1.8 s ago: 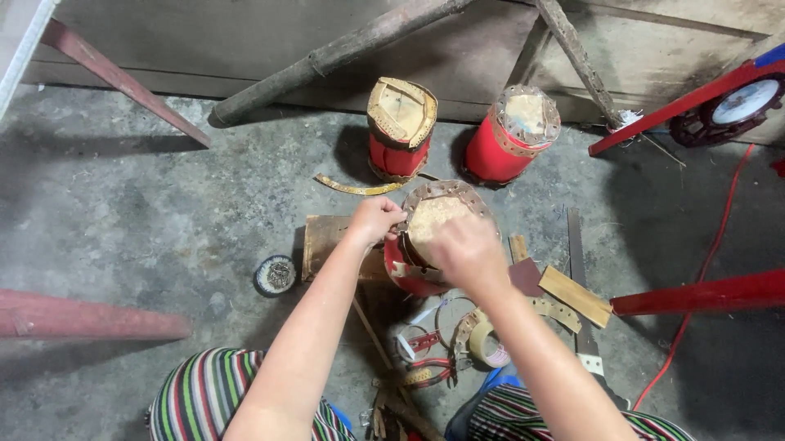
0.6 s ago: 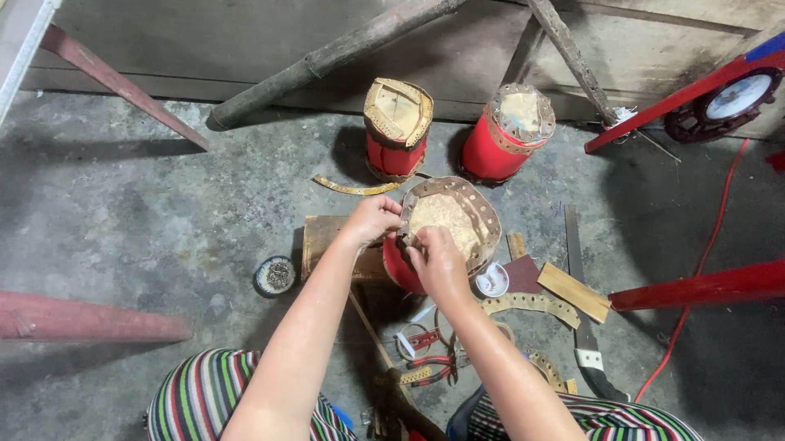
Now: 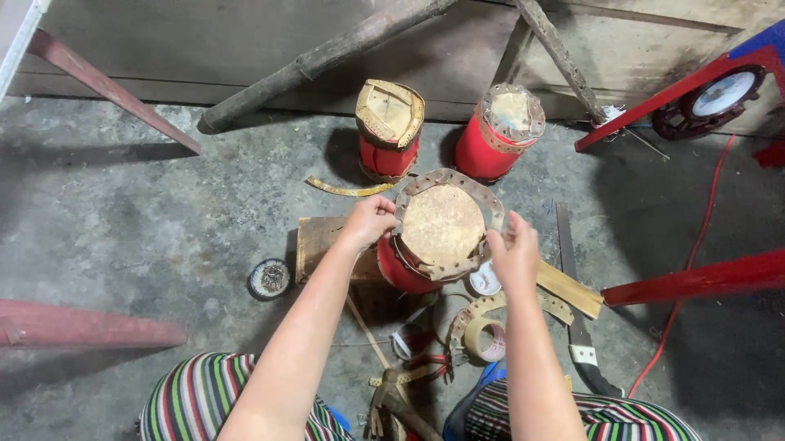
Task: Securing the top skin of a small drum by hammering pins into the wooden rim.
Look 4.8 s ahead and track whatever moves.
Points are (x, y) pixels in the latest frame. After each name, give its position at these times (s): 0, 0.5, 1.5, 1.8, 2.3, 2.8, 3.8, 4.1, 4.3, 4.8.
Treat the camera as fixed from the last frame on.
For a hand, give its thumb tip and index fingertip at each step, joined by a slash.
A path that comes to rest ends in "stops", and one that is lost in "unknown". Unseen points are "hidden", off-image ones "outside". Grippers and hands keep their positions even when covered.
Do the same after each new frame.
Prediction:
left hand: (394, 223)/(395, 211) (396, 222)/(393, 211) (445, 308)/(448, 262) (442, 271)/(450, 258) (443, 269)/(451, 259) (444, 274)/(450, 254) (443, 283)/(445, 262) (441, 276)/(445, 262) (437, 279)/(443, 263) (437, 284)/(446, 263)
right hand: (488, 236)/(509, 217) (496, 231)/(507, 214) (492, 239)/(498, 227) (488, 224)/(488, 220) (490, 217)/(486, 221) (496, 214)/(490, 222) (491, 221)/(489, 223) (487, 224)/(485, 225) stops

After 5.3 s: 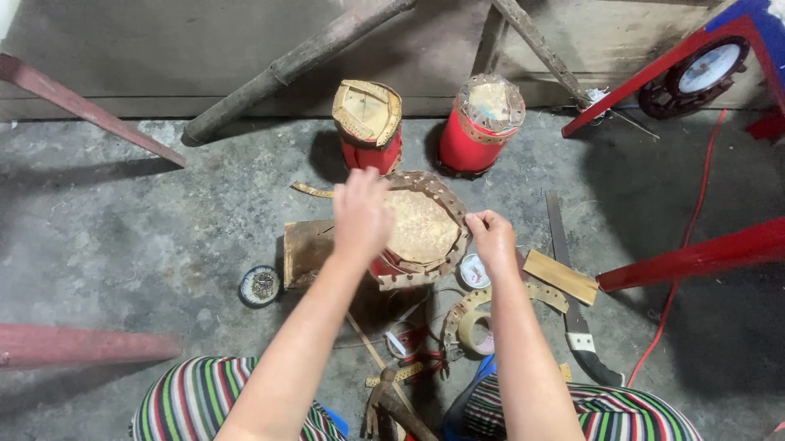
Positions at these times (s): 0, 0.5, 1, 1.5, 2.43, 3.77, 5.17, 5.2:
brown perforated curved strip: (435, 185) (434, 185) (435, 187) (418, 184) stops
wooden-handled claw hammer: (402, 414) (402, 414) (402, 414) (402, 414) (402, 414) (416, 415) (508, 307) (509, 305)
left hand: (386, 207)/(386, 183) (373, 196)/(372, 195) (370, 202)/(370, 197) (462, 233)/(467, 210) (469, 239)/(464, 214) (473, 246)/(469, 210) (458, 241)/(465, 210) (453, 235)/(464, 210)
right hand: (467, 218)/(466, 223) (468, 217)/(466, 224) (466, 215)/(467, 224) (468, 217)/(467, 224) (469, 218)/(465, 222) (429, 429)/(421, 424) (482, 274)/(488, 270) (484, 273)/(490, 269)

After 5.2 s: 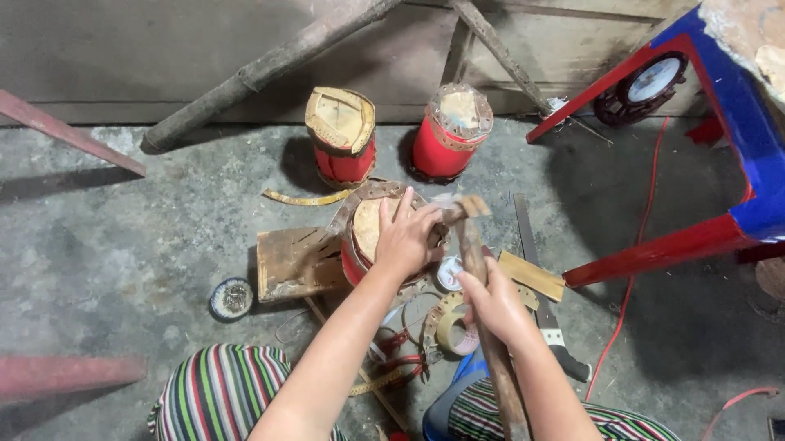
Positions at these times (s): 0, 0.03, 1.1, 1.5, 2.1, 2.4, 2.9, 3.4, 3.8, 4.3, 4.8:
brown perforated curved strip: (390, 189) (390, 189) (392, 190) (389, 190) (412, 197) (383, 190) (379, 192) stops
wooden-handled claw hammer: (486, 306) (487, 305) (495, 338) (414, 387) (417, 421) stops
left hand: (435, 244)/(440, 214) (430, 239)/(440, 213) (447, 250)/(440, 213) (444, 248)/(441, 213) (351, 194)/(358, 187) (353, 200)/(354, 196) (354, 209)/(351, 203) (357, 216)/(355, 211) (360, 228)/(351, 217) (355, 224)/(355, 231) (362, 233)/(362, 236)
right hand: (460, 275)/(465, 271) (461, 274)/(467, 270) (476, 308)/(480, 305) (419, 411)/(426, 396) (402, 354)/(395, 350) (396, 229)/(397, 194) (369, 235)/(386, 198) stops

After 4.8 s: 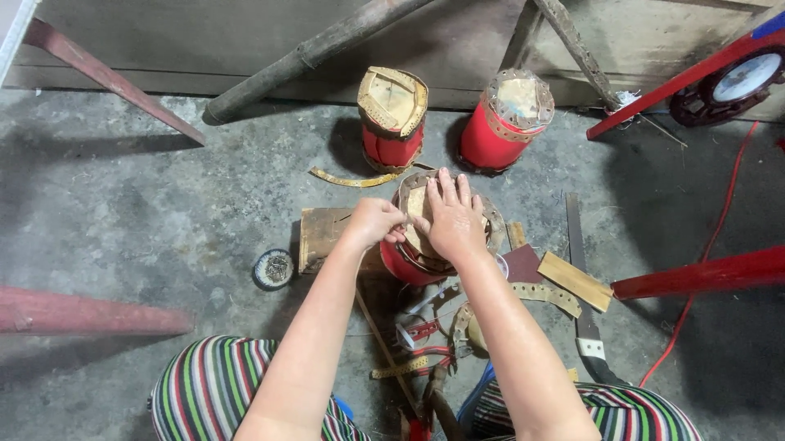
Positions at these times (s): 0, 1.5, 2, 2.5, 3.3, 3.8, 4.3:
brown perforated curved strip: (420, 178) (421, 178) (420, 179) (421, 181) (403, 181) (420, 144) (442, 101)
left hand: (404, 218)/(404, 221) (400, 224)/(403, 221) (401, 227)/(403, 220) (401, 227)/(404, 220) (409, 209)/(402, 218) (389, 192)/(394, 200) (391, 186)/(392, 195)
right hand: (411, 220)/(432, 184) (411, 220)/(432, 184) (411, 221)/(432, 185) (413, 222)/(430, 184) (413, 235)/(405, 217) (420, 233)/(420, 216) (406, 225)/(407, 210)

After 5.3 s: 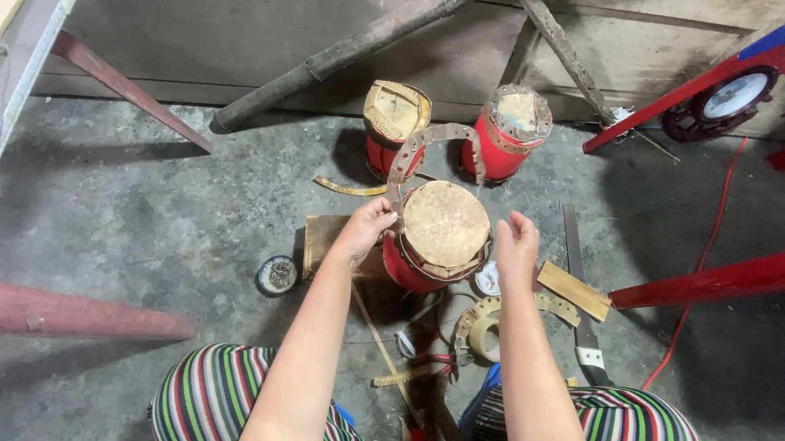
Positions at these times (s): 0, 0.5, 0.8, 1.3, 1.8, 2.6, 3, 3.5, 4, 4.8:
brown perforated curved strip: (435, 131) (418, 166) (440, 156) (436, 175) (423, 185) (416, 192) (418, 192) (442, 173) (448, 172) (449, 169)
left hand: (399, 213)/(397, 213) (402, 219)/(400, 220) (401, 219)/(402, 218) (403, 222)/(406, 220) (400, 220)/(405, 216) (401, 224)/(404, 223) (405, 229)/(405, 226) (404, 228)/(405, 225) (407, 225)/(416, 209) (399, 237)/(413, 227)
right hand: (499, 224)/(510, 213) (480, 222)/(486, 211) (459, 199)/(463, 169) (454, 183)/(448, 160) (446, 190)/(438, 176) (430, 208)/(425, 182) (421, 207)/(426, 181) (409, 235)/(410, 226) (412, 241)/(412, 231) (422, 234)/(417, 234)

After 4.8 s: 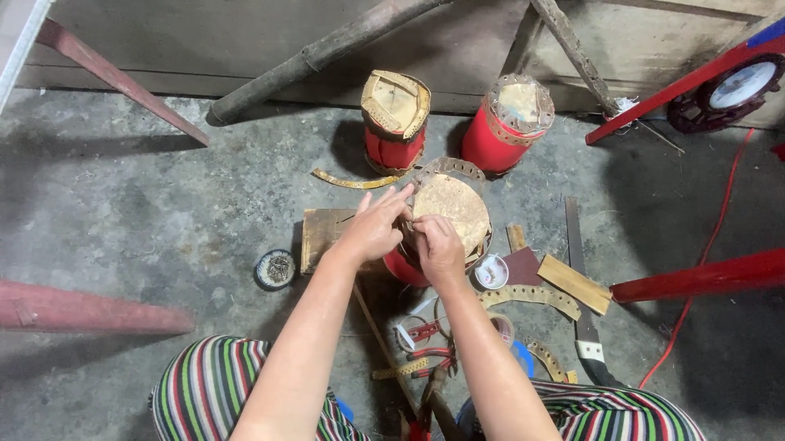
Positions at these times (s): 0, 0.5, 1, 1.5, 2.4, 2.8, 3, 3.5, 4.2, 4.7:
right hand: (419, 231)/(414, 231) (418, 227)/(416, 231) (421, 231)/(419, 237) (421, 233)/(420, 237) (422, 232)/(422, 240) (418, 237)/(422, 245) (418, 240)/(423, 249) (415, 239)/(419, 247) (416, 239)/(419, 245) (415, 301)/(409, 298)

